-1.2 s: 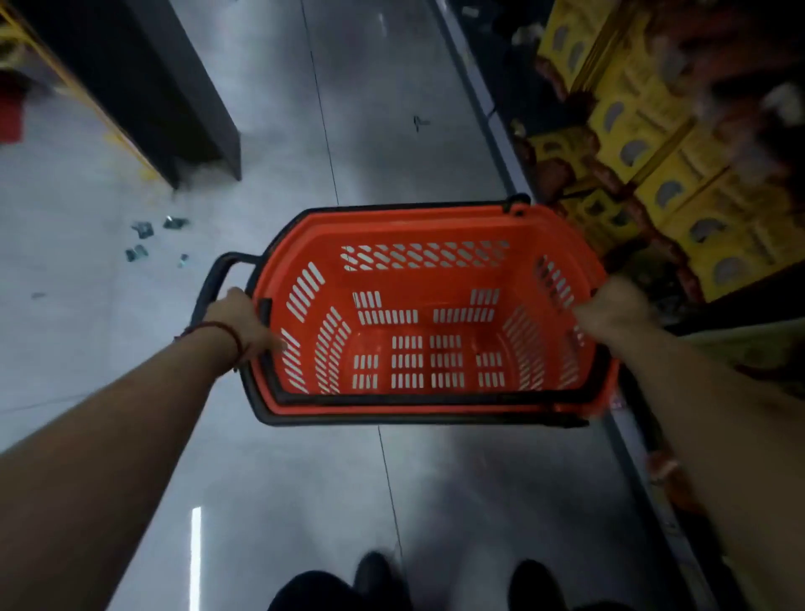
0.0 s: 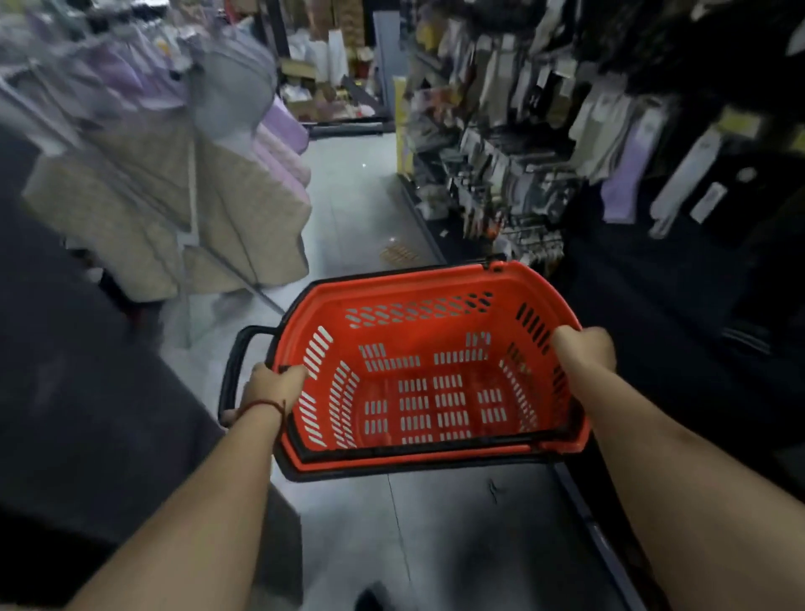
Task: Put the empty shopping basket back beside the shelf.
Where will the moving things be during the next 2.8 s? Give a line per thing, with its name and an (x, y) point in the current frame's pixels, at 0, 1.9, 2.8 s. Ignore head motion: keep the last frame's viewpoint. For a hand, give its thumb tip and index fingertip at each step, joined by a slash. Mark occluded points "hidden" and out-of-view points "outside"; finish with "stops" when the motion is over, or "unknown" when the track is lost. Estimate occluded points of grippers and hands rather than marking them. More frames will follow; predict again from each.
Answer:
red plastic shopping basket: (425, 372) (382, 125) (389, 180)
left hand: (306, 368)/(286, 374) (361, 104)/(357, 107) (382, 164)/(384, 165)
right hand: (563, 342)/(563, 348) (412, 138)/(415, 146) (392, 194)/(398, 204)

